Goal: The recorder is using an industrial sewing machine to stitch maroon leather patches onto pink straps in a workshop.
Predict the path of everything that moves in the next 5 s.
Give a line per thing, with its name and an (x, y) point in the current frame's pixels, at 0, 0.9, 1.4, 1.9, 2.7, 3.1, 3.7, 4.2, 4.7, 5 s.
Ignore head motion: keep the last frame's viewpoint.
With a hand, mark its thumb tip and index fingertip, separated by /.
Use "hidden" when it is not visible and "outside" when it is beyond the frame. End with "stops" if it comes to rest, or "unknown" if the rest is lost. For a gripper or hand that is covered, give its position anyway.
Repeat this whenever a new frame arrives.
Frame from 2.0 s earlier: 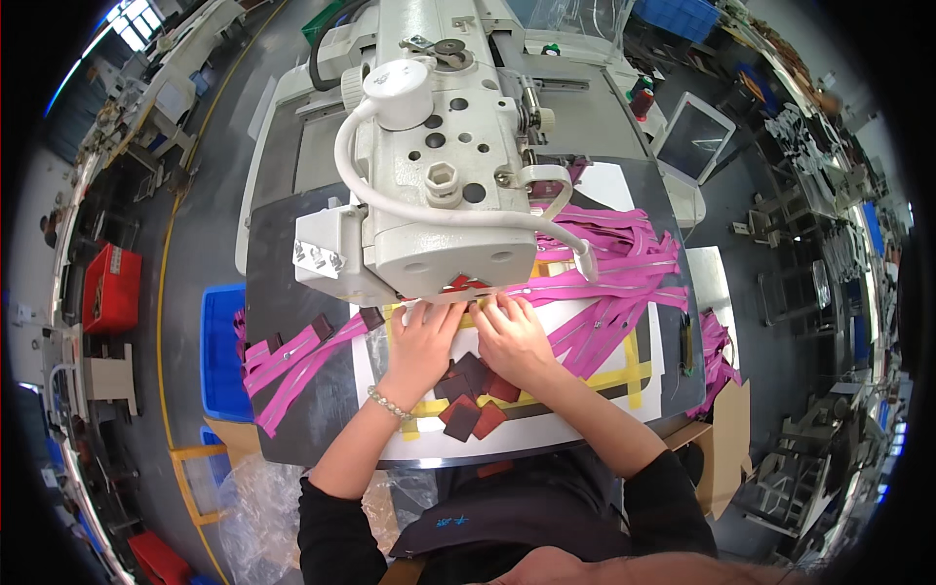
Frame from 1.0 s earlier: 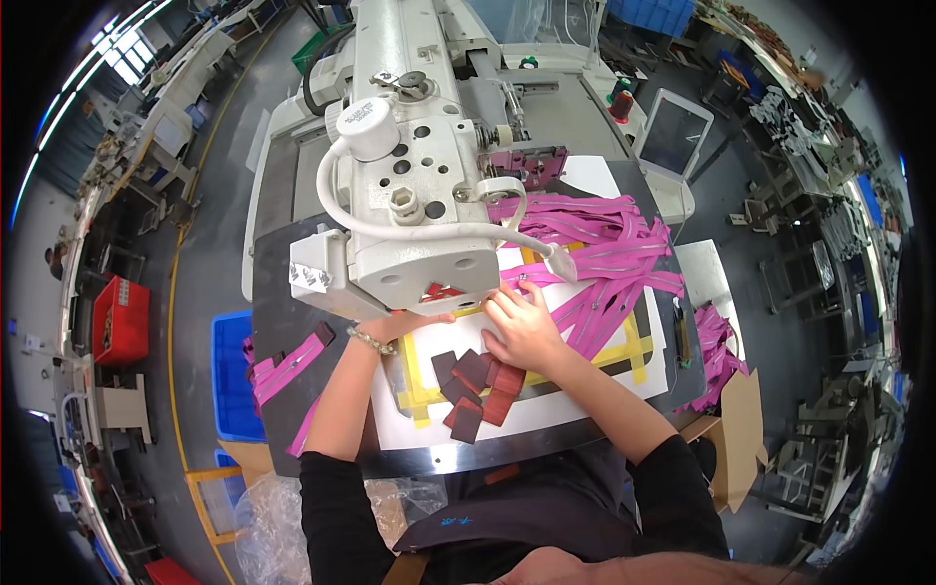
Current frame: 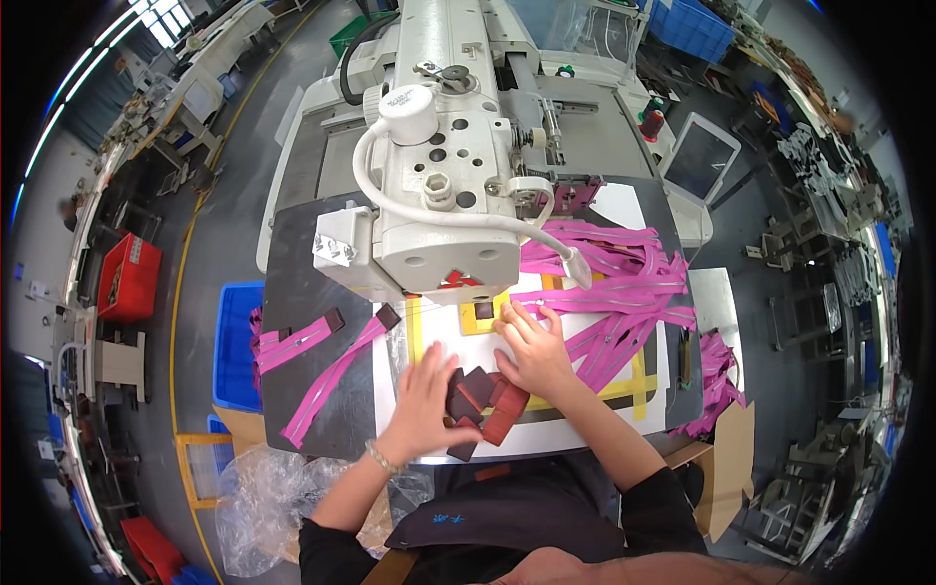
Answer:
pink zipper strap with dark patch: (594, 301) (593, 295) (592, 298) (595, 299) (516, 360) (508, 366) (493, 380) (478, 394) (455, 413) (448, 419)
left hand: (480, 427)/(454, 357) (515, 397)/(509, 348) (468, 337)/(455, 317) (469, 336)/(455, 312) (486, 339)/(483, 323) (486, 344)/(493, 308) (462, 372)/(482, 339) (448, 364)/(470, 314) (433, 348)/(451, 327) (433, 347)/(449, 328)
right hand: (500, 352)/(501, 326) (507, 342)/(504, 321) (514, 274)/(531, 236) (520, 311)/(529, 289) (527, 368)/(540, 369) (515, 385)/(533, 385) (503, 395)/(518, 402) (493, 431)/(478, 425) (490, 460)/(470, 458) (489, 480)/(446, 464)

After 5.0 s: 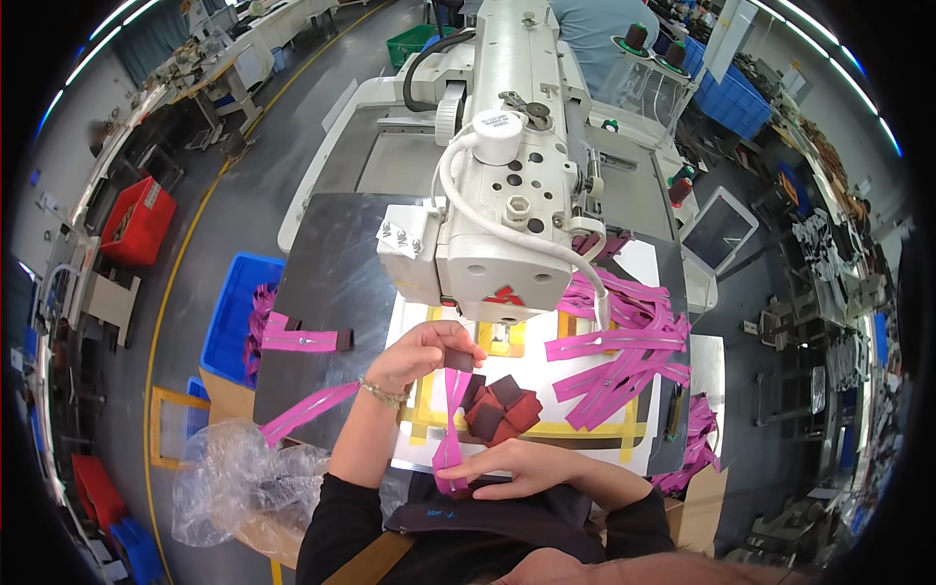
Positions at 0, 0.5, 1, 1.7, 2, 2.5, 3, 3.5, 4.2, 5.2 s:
pink zipper strap with dark patch: (450, 429) (434, 438) (458, 433) (462, 434) (461, 435) (455, 437) (365, 411) (344, 383) (332, 336) (332, 336)
pink zipper strap with dark patch: (316, 404) (316, 404) (316, 404) (343, 416) (343, 423) (360, 415) (264, 331) (282, 320) stops
pink zipper strap with dark patch: (300, 341) (300, 341) (300, 341) (300, 341) (300, 341) (300, 341) (256, 322) (267, 318) hidden hidden
maroon leather patch: hidden hidden hidden hidden hidden hidden hidden hidden (503, 389) (513, 368)
left hand: (449, 357)/(467, 343) (461, 368)/(465, 364) (462, 366)/(465, 362) (464, 366)/(466, 363) (462, 364)/(465, 357) (380, 409)/(335, 352) (248, 349)/(225, 310) (348, 397)/(311, 336) (435, 397)/(443, 369) (495, 397)/(515, 387)
right hand: (478, 494)/(440, 472) (482, 514)/(440, 489) (483, 397)/(488, 382) (472, 412)/(479, 418) (471, 411)/(474, 416) (463, 416)/(464, 417) (398, 473)/(382, 440) (461, 471)/(434, 453) (543, 389)/(538, 373) (527, 371)/(521, 383)

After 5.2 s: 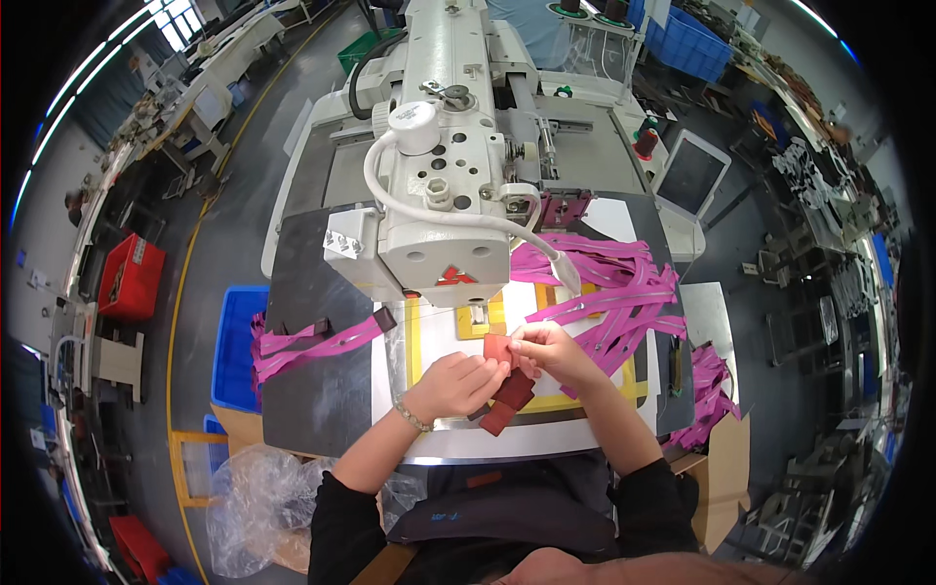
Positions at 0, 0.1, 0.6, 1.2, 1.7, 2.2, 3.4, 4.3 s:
left hand: (485, 379)/(501, 366) (490, 380)/(512, 365) (499, 369)/(500, 353) (493, 359)/(490, 356) (489, 351)/(479, 350) (490, 352)/(479, 352) (486, 347)/(480, 352) (485, 352)/(472, 357)
right hand: (512, 349)/(510, 362) (514, 345)/(513, 351) (515, 339)/(514, 340) (505, 351)/(501, 350) stops

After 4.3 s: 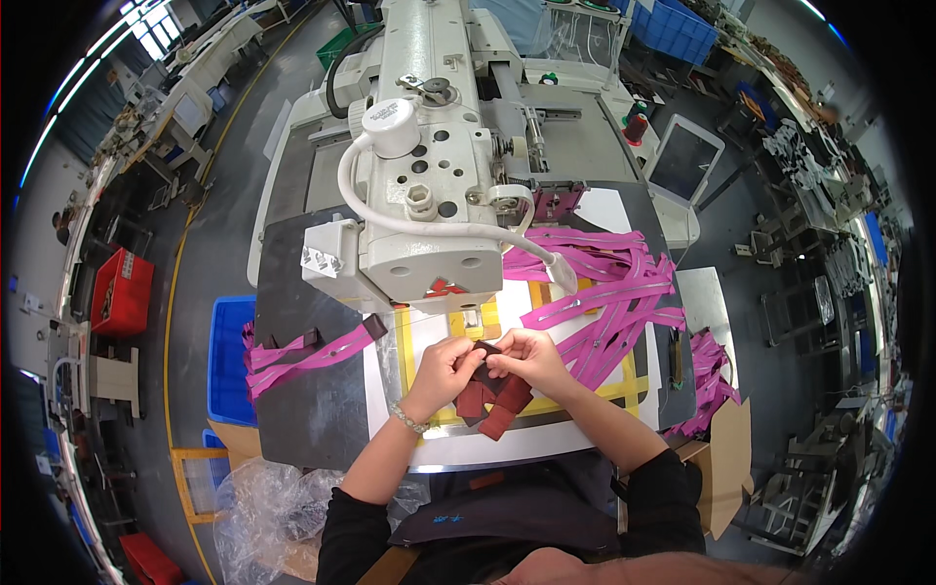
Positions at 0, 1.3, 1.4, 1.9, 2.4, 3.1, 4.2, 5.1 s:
maroon leather patch: (487, 350) (486, 355) (486, 355) (490, 365) (490, 351) (486, 357) (478, 312) (475, 315)
left hand: (480, 354)/(466, 360) (482, 358)/(473, 364) (482, 358)/(473, 363) (486, 372)/(470, 375) (488, 364)/(480, 368) (480, 355)/(471, 361) (472, 343)/(470, 322) (467, 343)/(468, 325)
right hand: (492, 360)/(494, 354) (490, 363)/(492, 364) (489, 364)/(492, 364) (491, 378)/(503, 378) (491, 359)/(500, 363) (485, 366)/(495, 371) (474, 309)/(483, 321) (506, 330)/(488, 320)

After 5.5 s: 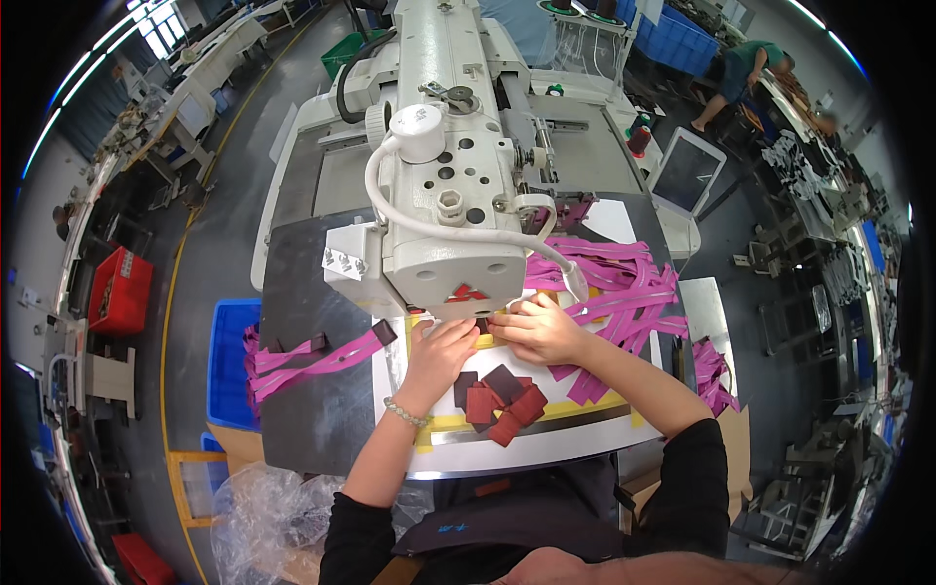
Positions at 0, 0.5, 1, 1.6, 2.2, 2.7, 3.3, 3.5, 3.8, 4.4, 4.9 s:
pink zipper strap: (600, 307) (600, 307) (592, 312) (558, 318) (552, 310) (556, 309) (554, 312) (550, 311) (549, 310) (543, 307) hidden
left hand: (476, 351)/(476, 332) (467, 352)/(462, 339) (468, 351)/(458, 345) (479, 363)/(467, 361) (513, 382)/(507, 338) (515, 383)/(507, 339) (505, 387)/(502, 370) (511, 388)/(506, 370) (515, 390)/(507, 365) stops
right hand: (514, 343)/(496, 332) (513, 342)/(504, 330) (587, 333)/(579, 316) (535, 316)/(537, 316) (520, 305)/(525, 301) (591, 276)/(600, 262) (516, 294)/(515, 287) (522, 329)/(520, 317) (537, 331)/(522, 323) (544, 332)/(523, 324) (544, 335)/(522, 326)

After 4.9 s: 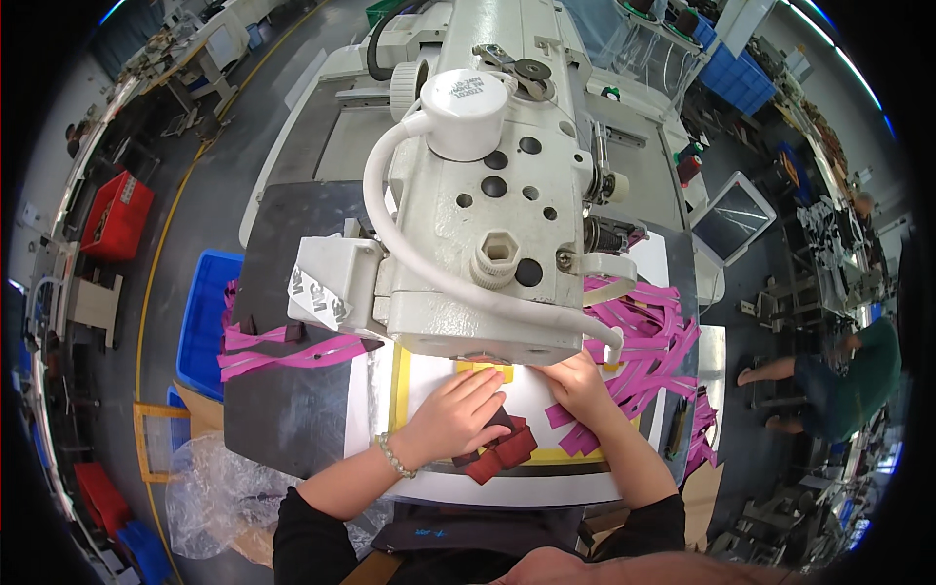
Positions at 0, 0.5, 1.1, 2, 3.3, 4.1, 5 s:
right hand: (548, 368)/(527, 356) (545, 371)/(528, 357) (547, 373)/(529, 360) (546, 374)/(528, 361) (501, 376)/(487, 360) (499, 380)/(489, 364) (526, 367)/(516, 353)

